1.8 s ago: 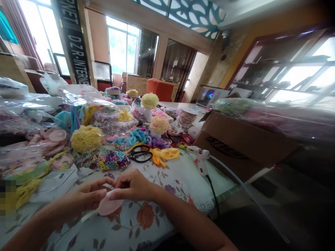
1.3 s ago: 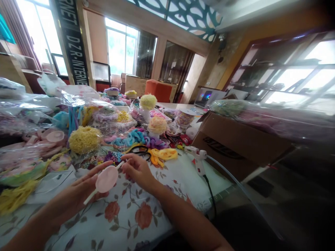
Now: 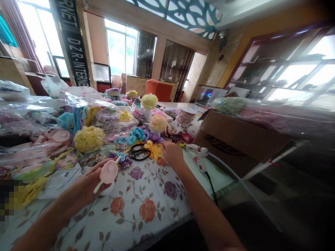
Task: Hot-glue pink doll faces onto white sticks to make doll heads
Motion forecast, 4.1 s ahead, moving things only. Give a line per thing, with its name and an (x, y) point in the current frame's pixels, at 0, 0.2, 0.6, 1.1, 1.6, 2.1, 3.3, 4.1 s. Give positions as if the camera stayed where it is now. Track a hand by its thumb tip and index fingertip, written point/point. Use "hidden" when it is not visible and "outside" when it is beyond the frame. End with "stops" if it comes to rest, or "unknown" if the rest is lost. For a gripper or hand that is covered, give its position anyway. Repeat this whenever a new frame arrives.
pink doll face on a white stick: (109, 172) (110, 173) (110, 173) (110, 173) (110, 173) (108, 168) (90, 173) (91, 178)
white hot glue gun with red trigger: (199, 155) (199, 155) (199, 155) (199, 155) (199, 155) (200, 155) (144, 192) (130, 198)
left hand: (103, 166)/(110, 160) (104, 167)/(111, 160) (105, 166)/(111, 161) (104, 167)/(111, 160) (104, 167)/(111, 160) (98, 164)/(106, 155) (82, 180)/(95, 160) (85, 188)/(97, 164)
right hand: (164, 146)/(164, 147) (169, 150)/(171, 148) (168, 150)/(171, 147) (163, 149)/(166, 147) (160, 142)/(162, 140) (203, 167)/(209, 164) (135, 201)/(133, 208) (122, 210)/(121, 215)

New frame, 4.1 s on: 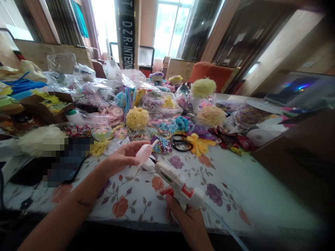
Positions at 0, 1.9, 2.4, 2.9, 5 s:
white hot glue gun with red trigger: (180, 187) hidden (174, 192) (177, 189) (263, 170)
left hand: (140, 161)/(148, 143) (140, 163)/(149, 143) (141, 164)/(149, 144) (140, 164)/(149, 144) (141, 151)/(143, 136)

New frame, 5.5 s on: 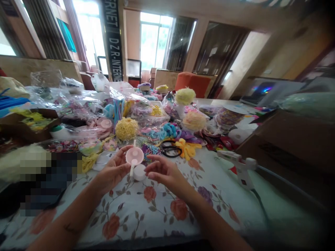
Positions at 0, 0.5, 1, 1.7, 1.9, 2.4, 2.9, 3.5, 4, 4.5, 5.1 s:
pink doll face on a white stick: (135, 156) (139, 157) (159, 149) (160, 151) (158, 149) (155, 150) (150, 154) (149, 155) stops
white foam half ball: (139, 172) (139, 172) (141, 172) (134, 159) (138, 151) (138, 151) (143, 153) (145, 155) stops
left hand: (131, 162)/(133, 146) (133, 163)/(138, 147) (141, 169)/(140, 156) (136, 164)/(137, 149) (141, 158)/(137, 143) (137, 153)/(137, 139) (144, 162)/(142, 144) (147, 165)/(146, 147) (147, 166)/(146, 147) (147, 166)/(146, 148) (144, 160)/(146, 148)
right hand: (148, 174)/(147, 157) (142, 166)/(140, 150) (162, 153)/(160, 144) (155, 156)/(161, 140) (153, 156)/(158, 142) (157, 153)/(153, 143) (149, 164)/(149, 145) (147, 167)/(148, 146) (146, 168)/(147, 147) (146, 169)/(147, 148) (144, 167)/(147, 151)

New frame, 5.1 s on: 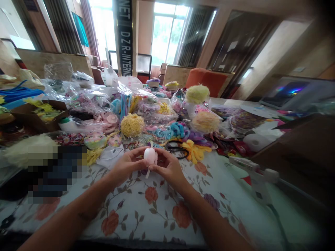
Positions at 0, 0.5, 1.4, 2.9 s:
left hand: (148, 160)/(151, 147) (141, 148)/(152, 147) (141, 149)/(150, 150) (152, 162)/(153, 149)

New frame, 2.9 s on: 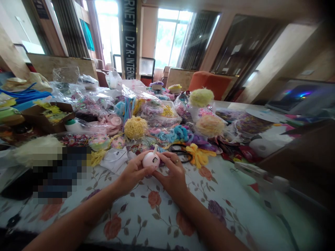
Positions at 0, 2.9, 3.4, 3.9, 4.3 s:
pink doll face on a white stick: (151, 161) (160, 160) stops

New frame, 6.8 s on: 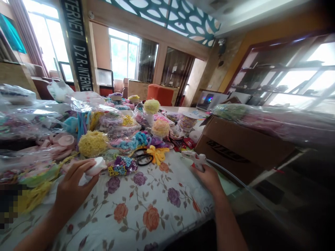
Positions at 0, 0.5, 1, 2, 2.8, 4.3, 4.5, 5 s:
pink doll face on a white stick: (97, 168) (95, 165) (95, 164) (98, 165) (97, 166) (92, 164) stops
white hot glue gun with red trigger: (197, 161) (172, 179) (134, 189) stops
left hand: (97, 172)/(96, 162) (89, 169)/(96, 162) (88, 170)/(97, 162) (92, 172)/(101, 164) (92, 173)/(101, 164) (87, 169)/(96, 160) stops
right hand: (193, 167)/(195, 168) (160, 188)/(162, 197) (119, 202)/(119, 202) (118, 201)/(122, 217) (119, 202)/(123, 219) (120, 203)/(124, 224) stops

